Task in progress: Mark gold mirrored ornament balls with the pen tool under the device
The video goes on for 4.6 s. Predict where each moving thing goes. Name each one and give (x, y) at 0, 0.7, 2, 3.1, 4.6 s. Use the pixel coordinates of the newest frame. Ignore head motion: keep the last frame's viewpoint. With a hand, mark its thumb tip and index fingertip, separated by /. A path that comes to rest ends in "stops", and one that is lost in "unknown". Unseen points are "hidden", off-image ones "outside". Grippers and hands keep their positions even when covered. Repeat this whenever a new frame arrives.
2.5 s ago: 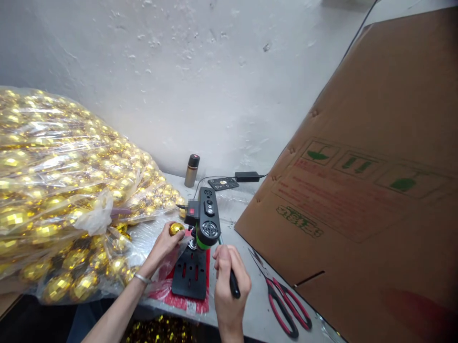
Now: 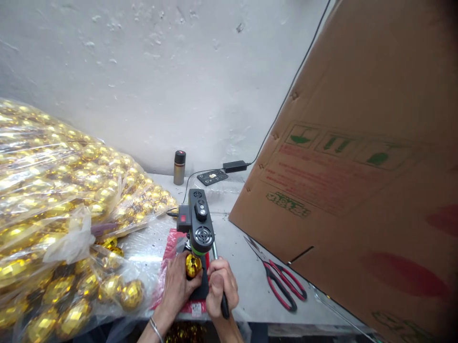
drill press lever with black grip: (224, 301) (232, 294) (235, 289) (229, 307) (222, 303)
gold mirrored ornament ball: (192, 266) (194, 307) hidden hidden hidden
gold mirrored ornament ball: hidden hidden (187, 263) (194, 269) (195, 267)
left hand: (197, 270)/(192, 259) (188, 300)/(186, 272) (191, 267)/(185, 251) (197, 278)/(193, 261) (198, 275)/(195, 255)
right hand: (217, 276)/(207, 287) (219, 262)/(210, 275) (222, 256)/(212, 273) (218, 276)/(208, 287) (219, 272)/(208, 281)

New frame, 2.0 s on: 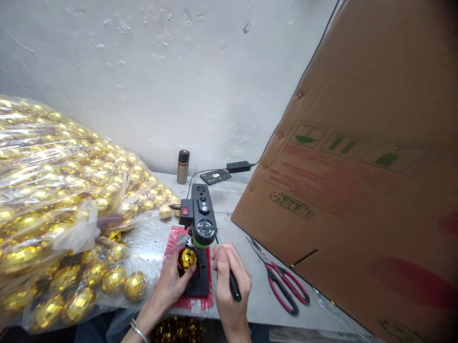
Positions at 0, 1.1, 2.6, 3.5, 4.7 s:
drill press lever with black grip: (233, 284) (228, 302) (220, 298) (232, 287) (234, 275)
gold mirrored ornament ball: (188, 259) (194, 266) (196, 264) hidden hidden
gold mirrored ornament ball: (165, 213) (165, 213) (165, 213) (172, 225) (194, 262)
left hand: (191, 264)/(186, 248) (198, 275)/(194, 258) (198, 272)/(196, 253) (180, 222)/(175, 222) (195, 268)/(192, 248)
right hand: (222, 252)/(211, 268) (218, 272)/(207, 282) (219, 267)/(207, 276) (221, 253)/(210, 267) (223, 242)/(213, 262)

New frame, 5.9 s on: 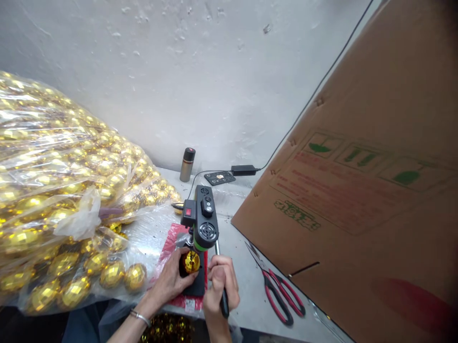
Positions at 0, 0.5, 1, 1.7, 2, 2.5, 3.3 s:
drill press lever with black grip: (223, 299) (224, 303) (223, 303) (215, 302) (225, 299) (226, 294) (233, 279)
gold mirrored ornament ball: (191, 262) (192, 260) (191, 261) (189, 264) (188, 264) outside hidden
left hand: (193, 272)/(189, 252) (194, 274)/(190, 253) (193, 274)/(190, 253) (193, 272)/(191, 251) (194, 271)/(191, 250) (172, 337)/(165, 296) (85, 242)/(51, 248)
right hand: (220, 269)/(207, 280) (219, 271)/(207, 281) (219, 270)/(207, 282) (213, 275)/(203, 282) (219, 264)/(209, 275) (219, 259)/(210, 273) (171, 270)/(176, 252)

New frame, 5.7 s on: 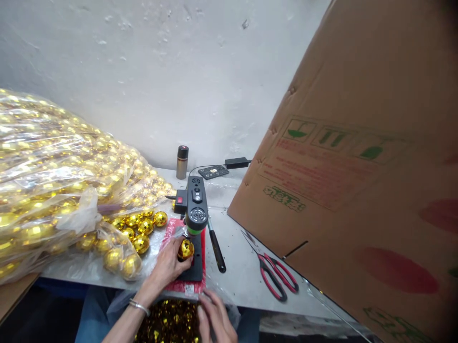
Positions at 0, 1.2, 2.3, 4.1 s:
drill press lever with black grip: (218, 255) (216, 282) (210, 282) (219, 262)
gold mirrored ornament ball: (141, 244) (141, 244) (141, 244) (176, 246)
left hand: (187, 256)/(187, 239) (191, 264)/(191, 245) (193, 263)/(192, 246) (176, 241)/(171, 236)
right hand: (203, 309)/(196, 296) (212, 256)/(202, 267) (207, 261)/(198, 268) (209, 235)/(202, 250)

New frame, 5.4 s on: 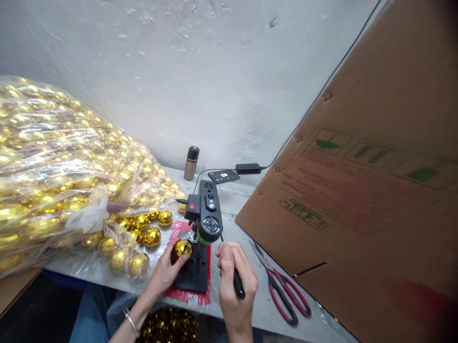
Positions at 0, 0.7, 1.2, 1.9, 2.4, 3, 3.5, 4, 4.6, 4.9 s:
drill press lever with black grip: (238, 282) (237, 284) (227, 299) (226, 299) (225, 295) (224, 293) (228, 287) (237, 276) (237, 282) (235, 284)
gold mirrored ornament ball: (182, 251) (195, 258) (195, 258) (194, 257) (194, 258) (193, 259) outside hidden hidden hidden
gold mirrored ornament ball: (152, 237) (152, 237) (152, 237) (152, 237) (152, 237) (152, 237) (145, 240) (178, 248) (191, 257) (194, 260)
left hand: (186, 254)/(183, 239) (200, 267)/(197, 248) (199, 268)/(197, 251) (201, 268)/(198, 251) (199, 266)/(196, 248) (199, 264)/(196, 246) (158, 239)/(159, 227) (182, 243)/(180, 234) (193, 262)/(193, 244) (196, 265)/(195, 247)
right hand: (226, 248)/(216, 263) (225, 253)/(215, 264) (221, 269)/(209, 278) (221, 269)/(209, 278) (219, 267)/(211, 278) (222, 266)/(209, 277) (221, 259)/(210, 269) (226, 245)/(218, 266) (226, 249)/(217, 268) (224, 253)/(217, 268)

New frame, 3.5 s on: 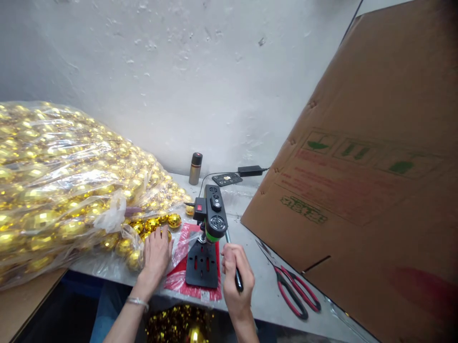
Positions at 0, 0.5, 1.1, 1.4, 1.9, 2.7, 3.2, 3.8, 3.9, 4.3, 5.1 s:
drill press lever with black grip: (238, 276) (244, 264) (245, 269) (243, 272) (236, 289) (237, 290) (237, 287) (247, 269) (246, 269) (239, 280) (246, 265)
gold mirrored ornament ball: (159, 240) (189, 246) (201, 254) (204, 258) (205, 256) (205, 256) (204, 256) (203, 263) (203, 267) (209, 314) hidden
gold mirrored ornament ball: (174, 221) (174, 221) (174, 221) (174, 221) (174, 221) (174, 221) (174, 221) (174, 221) (174, 221) (176, 221) (201, 253)
left hand: (169, 241)/(169, 230) (192, 244)/(189, 236) (203, 263)/(202, 245) (206, 266)/(204, 249) (207, 270)/(204, 252) (207, 269)/(206, 252) (208, 269)/(206, 250) (207, 280)/(204, 255) (207, 285)/(203, 257) (181, 218)/(177, 216) (204, 260)/(201, 243)
right hand: (230, 253)/(220, 262) (233, 238)/(227, 257) (233, 242)/(227, 258) (232, 246)/(226, 259) (229, 263)/(220, 273) (228, 264)/(220, 273) (230, 263)/(221, 275) (233, 247)/(224, 257) (233, 246)/(224, 256) (231, 253)/(220, 262) (234, 239)/(227, 255)

